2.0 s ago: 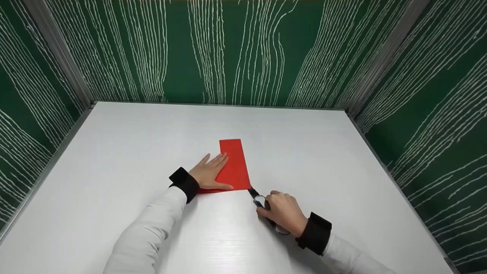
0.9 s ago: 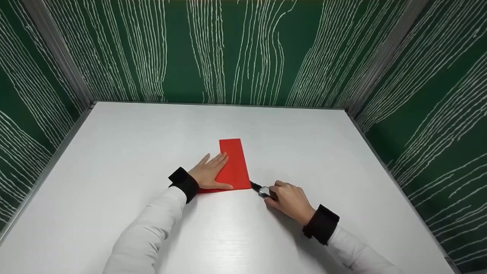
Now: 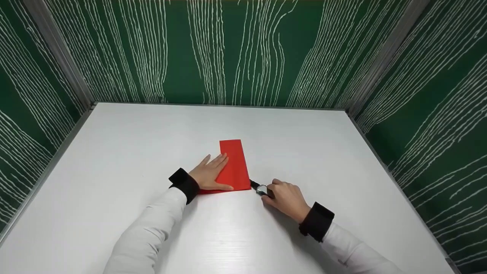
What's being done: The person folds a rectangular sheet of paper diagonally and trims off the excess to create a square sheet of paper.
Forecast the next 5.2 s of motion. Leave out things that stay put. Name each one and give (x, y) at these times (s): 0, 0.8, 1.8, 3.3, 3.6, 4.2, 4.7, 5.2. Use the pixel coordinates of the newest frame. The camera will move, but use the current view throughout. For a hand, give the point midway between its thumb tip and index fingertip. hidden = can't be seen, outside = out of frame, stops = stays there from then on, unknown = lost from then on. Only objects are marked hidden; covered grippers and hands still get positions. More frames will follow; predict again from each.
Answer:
utility knife: (269, 193) (269, 188) (263, 173) (264, 175) (264, 179) (262, 176) (260, 167) (258, 161)
right hand: (279, 195) (279, 191) (274, 176) (275, 178) (274, 183) (272, 179) (270, 170) (269, 164)

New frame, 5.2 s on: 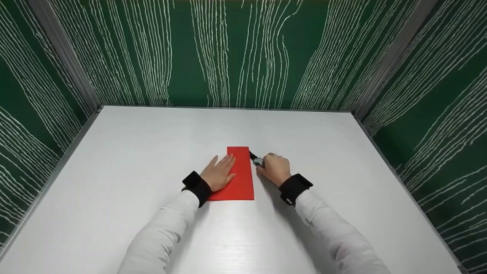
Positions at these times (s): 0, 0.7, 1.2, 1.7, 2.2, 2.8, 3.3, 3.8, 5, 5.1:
utility knife: (263, 164) (263, 159) (272, 161) (305, 166) (321, 168) (321, 169) stops
right hand: (273, 167) (275, 160) (283, 164) (314, 168) (329, 169) (329, 170) (323, 160) (274, 167) (241, 176) (241, 176)

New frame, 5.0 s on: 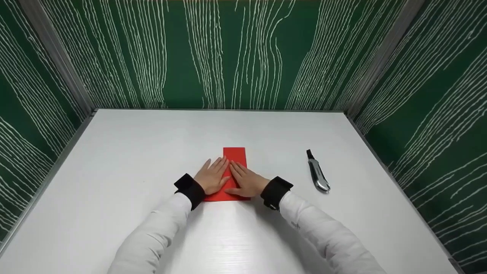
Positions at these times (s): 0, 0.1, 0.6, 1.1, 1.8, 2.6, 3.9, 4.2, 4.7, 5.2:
narrow red paper strip: (236, 173) (236, 173) (239, 172) (242, 172) (263, 172) hidden (275, 171) stops
left hand: (238, 168) (236, 170) (231, 175) unknown

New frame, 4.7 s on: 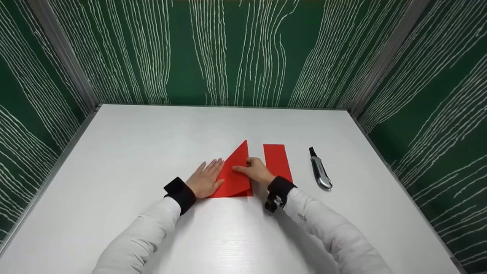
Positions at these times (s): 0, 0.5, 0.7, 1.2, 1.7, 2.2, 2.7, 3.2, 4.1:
large red paper sheet: (234, 176) (224, 172) (222, 172) (224, 166) (225, 176) (223, 176) stops
left hand: (233, 170) (224, 160) (224, 159) (227, 158) (230, 171) (226, 173) (226, 171) (221, 169) unknown
right hand: (246, 165) (235, 157) (234, 156) (242, 157) (251, 155) (251, 158) (239, 171) stops

